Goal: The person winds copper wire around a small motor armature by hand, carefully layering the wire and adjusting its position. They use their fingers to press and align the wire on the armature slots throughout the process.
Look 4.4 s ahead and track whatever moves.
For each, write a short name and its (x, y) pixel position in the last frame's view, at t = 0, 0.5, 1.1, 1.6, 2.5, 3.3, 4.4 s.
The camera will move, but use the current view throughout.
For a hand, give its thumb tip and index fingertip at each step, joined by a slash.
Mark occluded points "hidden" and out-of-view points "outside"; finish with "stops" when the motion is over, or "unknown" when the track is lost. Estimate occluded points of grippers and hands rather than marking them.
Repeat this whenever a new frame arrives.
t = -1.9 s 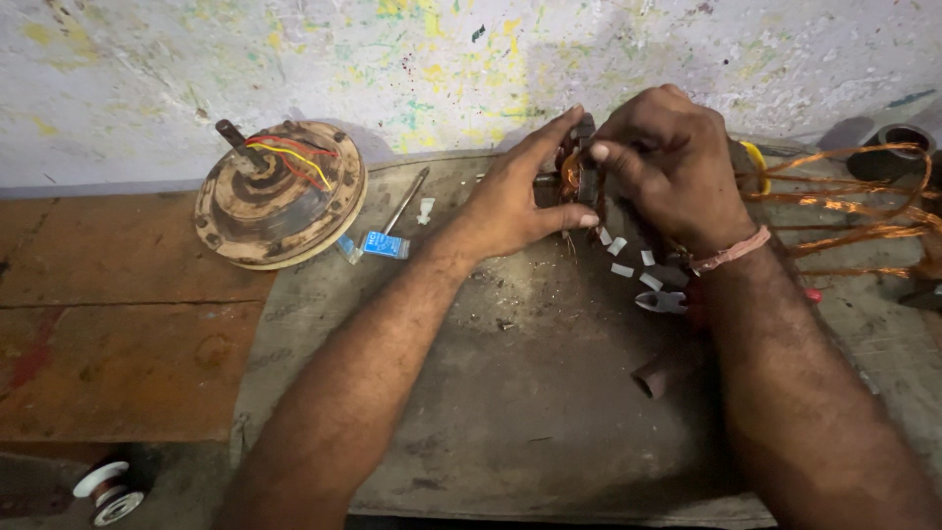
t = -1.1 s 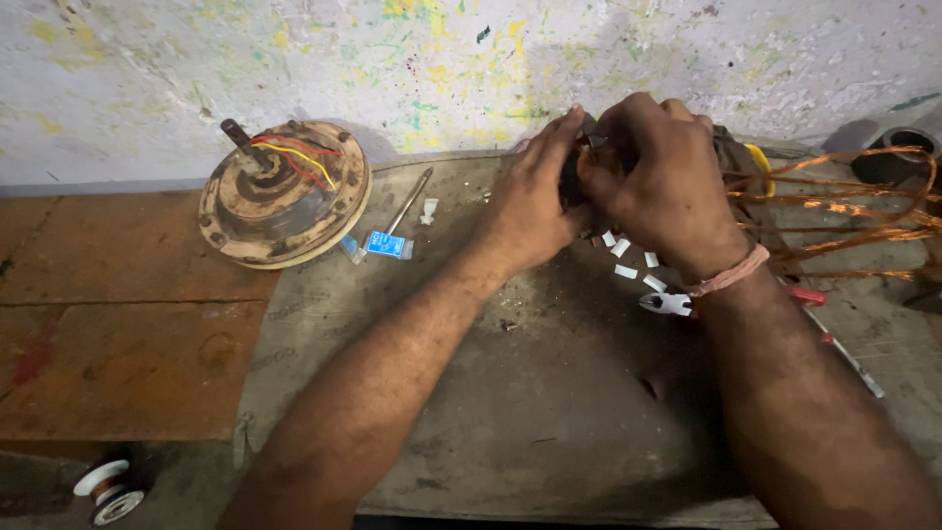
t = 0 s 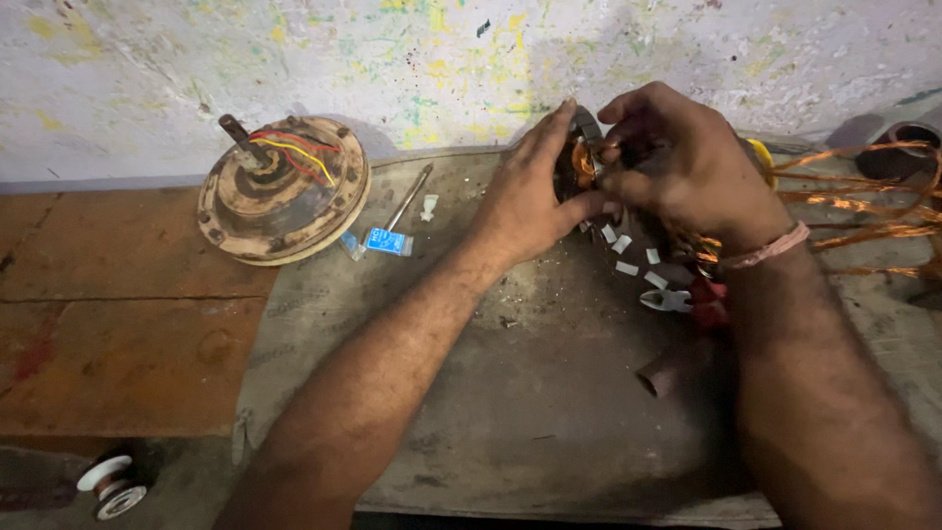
copper wire coil: (601, 150) (599, 151) (615, 138) (615, 142) (619, 136) (611, 124) (597, 137)
left hand: (614, 210)/(566, 97) (608, 211)/(570, 99) (616, 215)/(572, 99) (608, 221)/(579, 99) (605, 224)/(582, 105) (606, 224)/(575, 107) (577, 142)/(570, 138)
right hand: (619, 186)/(614, 127) (617, 175)/(618, 139) (621, 132)/(646, 107) (610, 177)/(611, 139) (633, 146)/(626, 109) (603, 143)/(611, 83) (582, 245)/(581, 99)

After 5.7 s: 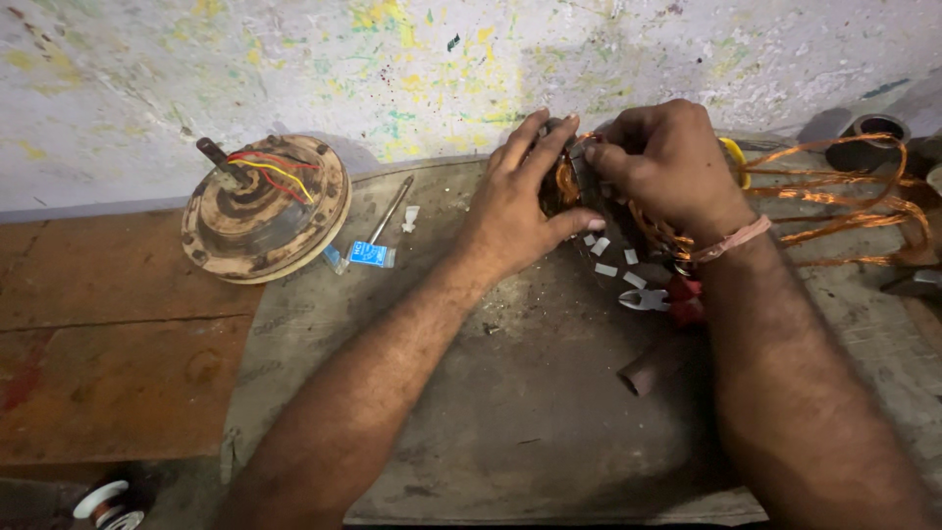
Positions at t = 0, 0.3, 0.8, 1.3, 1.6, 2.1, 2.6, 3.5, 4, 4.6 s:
left hand: (601, 233)/(572, 120) (598, 235)/(573, 120) (598, 234)/(572, 120) (598, 234)/(573, 121) (600, 235)/(573, 121) (591, 232)/(532, 96) (595, 232)/(542, 98) (586, 238)/(562, 112) (586, 188)/(577, 140) (577, 158)/(570, 157)
right hand: (598, 153)/(601, 146) (598, 149)/(597, 154) (606, 167)/(606, 157) (603, 175)/(597, 186) (591, 155)/(587, 170) (595, 196)/(559, 140) (572, 169)/(573, 132) (597, 150)/(600, 126) (591, 147)/(593, 142) (570, 202)/(574, 130)

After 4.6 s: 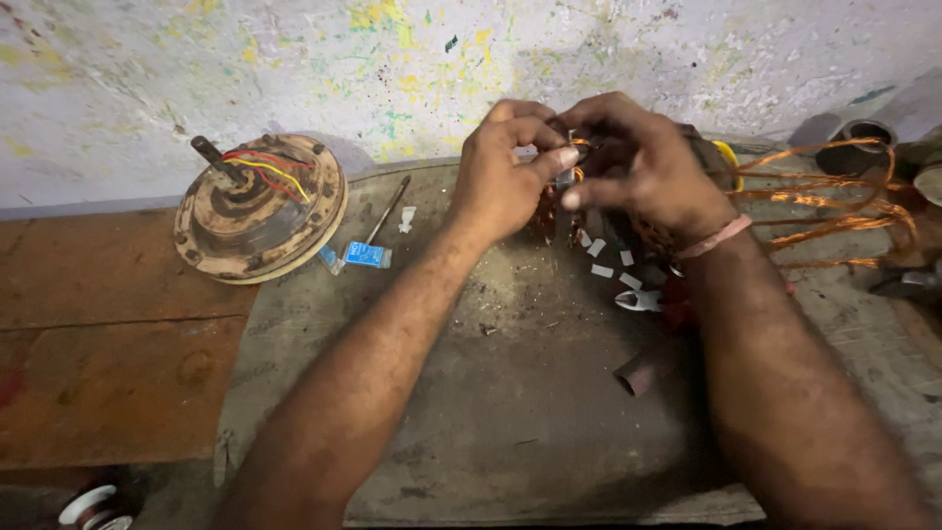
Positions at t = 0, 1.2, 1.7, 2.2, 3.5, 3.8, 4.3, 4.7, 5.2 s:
left hand: (573, 157)/(566, 156) (568, 192)/(559, 107) (564, 190)/(549, 105) (564, 190)/(548, 104) (552, 172)/(546, 109) (550, 169)/(548, 108) (550, 172)/(549, 110) (553, 173)/(555, 112) (576, 216)/(553, 106)
right hand: (566, 201)/(570, 129) (606, 153)/(600, 142) (613, 147)/(605, 103) (606, 130)/(605, 126) (581, 140)/(592, 134) (589, 136)/(588, 122) (608, 126)/(594, 119) (580, 156)/(582, 141) (582, 155)/(581, 144)

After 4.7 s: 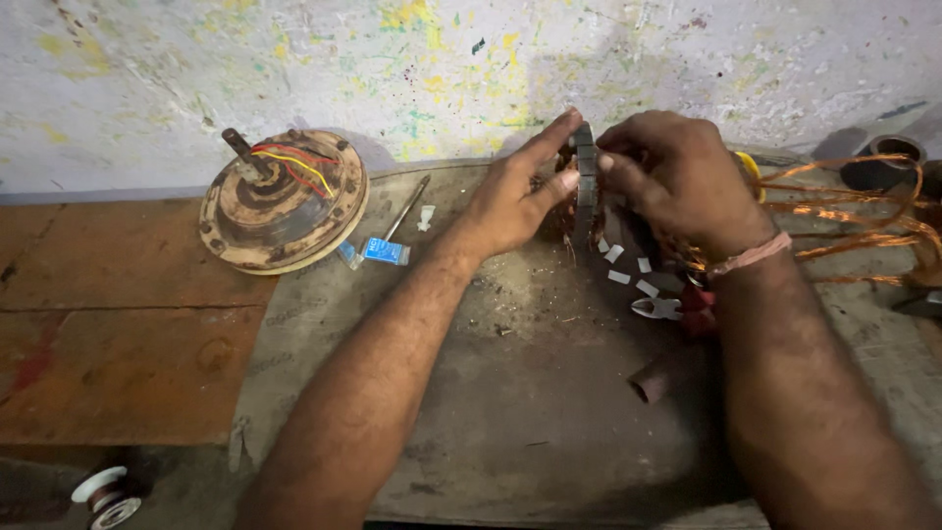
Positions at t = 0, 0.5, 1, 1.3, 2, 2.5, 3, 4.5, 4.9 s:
left hand: (575, 178)/(578, 117) (597, 222)/(577, 111) (597, 221)/(576, 112) (596, 222)/(574, 111) (592, 177)/(568, 146) (567, 166)/(562, 164) (599, 195)/(571, 169) (574, 163)/(566, 161) (565, 156)/(559, 154)
right hand: (604, 163)/(606, 147) (606, 161)/(605, 150) (595, 150)/(601, 150) (595, 153)/(597, 150) (610, 133)/(612, 128) (604, 159)/(601, 139) (609, 148)/(607, 143) (581, 201)/(595, 153) (582, 201)/(596, 152)

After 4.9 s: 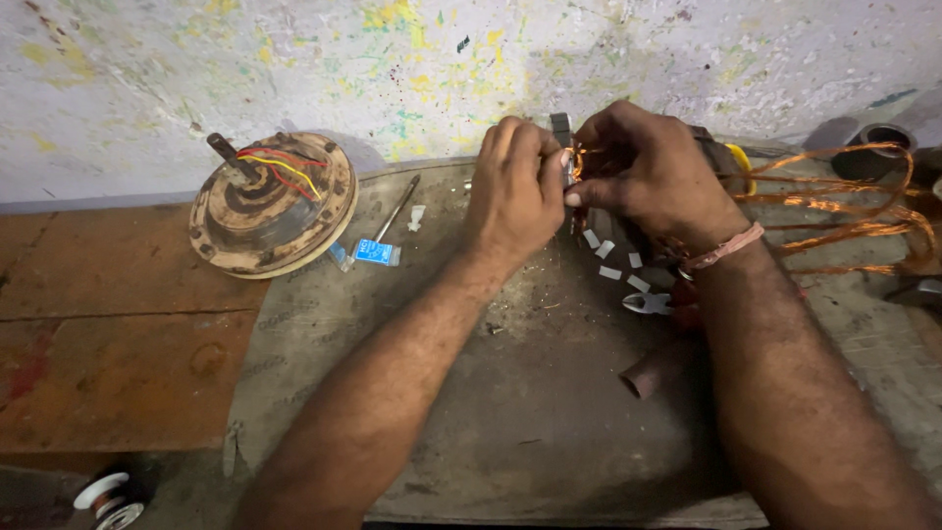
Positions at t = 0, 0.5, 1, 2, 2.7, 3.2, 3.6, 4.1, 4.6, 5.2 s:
left hand: (554, 152)/(549, 149) (564, 157)/(565, 155) (578, 194)/(572, 157) (575, 179)/(561, 165) (569, 166)/(568, 157) (571, 167)/(557, 169) (560, 158)/(558, 153) (556, 169)/(552, 165) (555, 176)/(570, 157) (570, 198)/(561, 165)
right hand: (572, 197)/(585, 147) (573, 182)/(584, 139) (579, 160)/(586, 148) (592, 151)/(593, 145) (589, 150)/(589, 145) (617, 150)/(606, 132) (587, 157)/(584, 143) (588, 153)/(588, 143) (593, 147)/(588, 138) (597, 140)/(594, 137)

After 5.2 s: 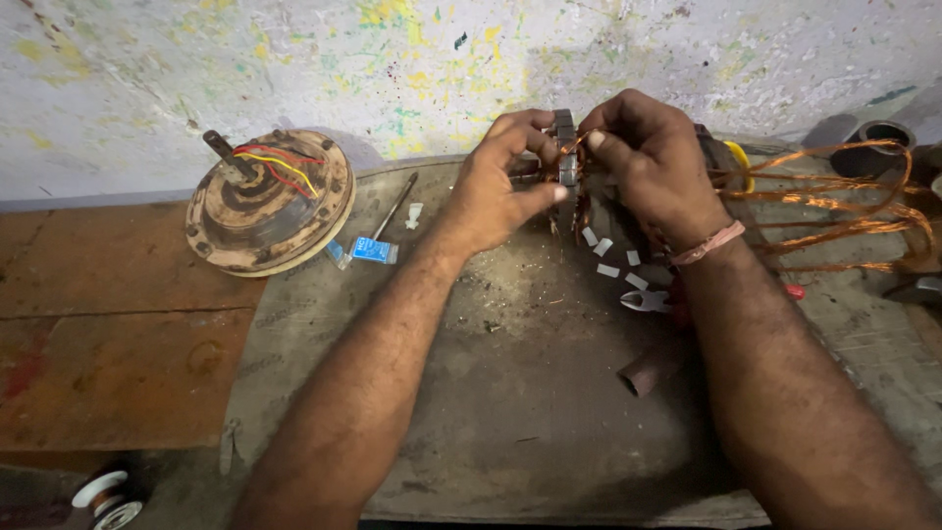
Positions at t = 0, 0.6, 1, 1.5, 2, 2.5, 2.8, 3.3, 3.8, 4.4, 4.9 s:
copper wire coil: (575, 146) (568, 153) (557, 155) (557, 157) (555, 157) (579, 151) (566, 151) (587, 149) (576, 150) stops
left hand: (566, 196)/(557, 163) (569, 178)/(562, 153) (576, 216)/(565, 105) (575, 213)/(566, 112) (575, 212)/(567, 111) (579, 213)/(558, 103) (579, 218)/(564, 108) (573, 208)/(554, 101) (577, 180)/(545, 171) (553, 169)/(541, 166) (566, 189)/(558, 180)
right hand: (593, 137)/(590, 135) (583, 178)/(567, 144) (564, 185)/(559, 153) (568, 180)/(576, 168) (575, 175)/(588, 163) (589, 165)/(580, 155) (574, 149)/(576, 135) (569, 227)/(559, 106) (560, 229)/(552, 119) (557, 229)/(553, 120) (563, 218)/(549, 116)

